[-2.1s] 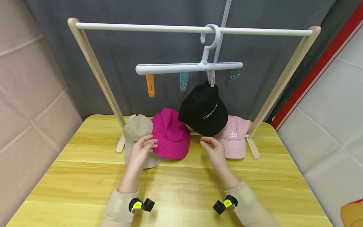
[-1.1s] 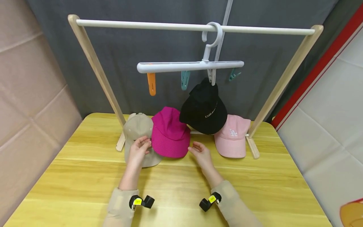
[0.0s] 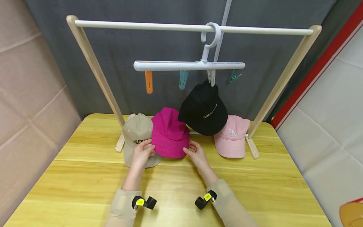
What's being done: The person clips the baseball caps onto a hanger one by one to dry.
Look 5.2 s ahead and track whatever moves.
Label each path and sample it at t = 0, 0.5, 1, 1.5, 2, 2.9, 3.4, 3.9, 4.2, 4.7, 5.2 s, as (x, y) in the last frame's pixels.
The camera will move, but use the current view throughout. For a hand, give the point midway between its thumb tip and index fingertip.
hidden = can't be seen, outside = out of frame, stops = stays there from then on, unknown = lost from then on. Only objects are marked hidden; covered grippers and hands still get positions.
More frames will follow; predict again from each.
magenta baseball cap: (170, 133) (170, 133) (170, 133) (169, 133) (170, 134) (169, 136) (167, 137) (164, 136) (163, 136) (160, 135) (159, 136)
left hand: (152, 143) (154, 146) (153, 146) (153, 146) (153, 148) (152, 153) (150, 156) (147, 157) (144, 158) (141, 158) (139, 158)
right hand: (186, 145) (186, 146) (186, 145) (187, 145) (187, 145) (185, 146) (184, 147) (181, 146) (180, 146) stops

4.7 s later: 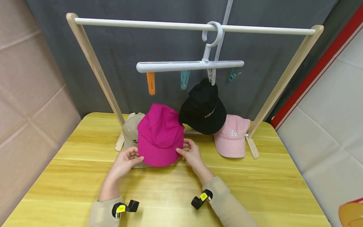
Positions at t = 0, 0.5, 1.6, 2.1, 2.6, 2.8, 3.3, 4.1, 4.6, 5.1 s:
magenta baseball cap: (161, 135) (159, 135) (156, 137) (157, 136) (160, 136) (160, 136) (162, 136) (165, 134) (168, 132) (170, 131)
left hand: (141, 158) (139, 157) (136, 159) (137, 158) (139, 155) (139, 153) (140, 152) (143, 150) (146, 148) (148, 146)
right hand: (178, 145) (178, 145) (175, 146) (177, 145) (180, 145) (180, 145) (182, 145) (187, 143) (190, 141) (192, 140)

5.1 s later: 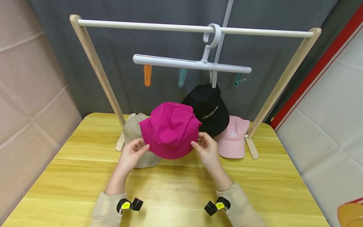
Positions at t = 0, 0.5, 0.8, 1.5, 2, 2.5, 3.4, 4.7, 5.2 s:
magenta baseball cap: (171, 131) (172, 127) (172, 125) (174, 124) (175, 123) (176, 122) (175, 118) (177, 116) (177, 115)
left hand: (148, 146) (149, 143) (150, 141) (152, 138) (152, 137) (154, 133) (153, 131) (153, 125) (154, 125)
right hand: (192, 140) (194, 137) (195, 136) (196, 135) (197, 134) (197, 133) (196, 130) unknown

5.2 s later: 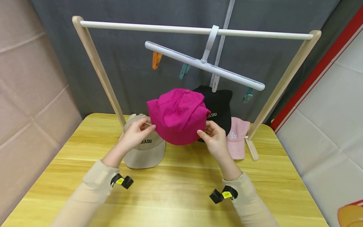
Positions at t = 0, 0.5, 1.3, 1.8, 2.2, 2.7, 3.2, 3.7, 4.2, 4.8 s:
left hand: (154, 125) (154, 120) (153, 110) (153, 101) (155, 93) (160, 81) (163, 74) (167, 68) (173, 66) (179, 66)

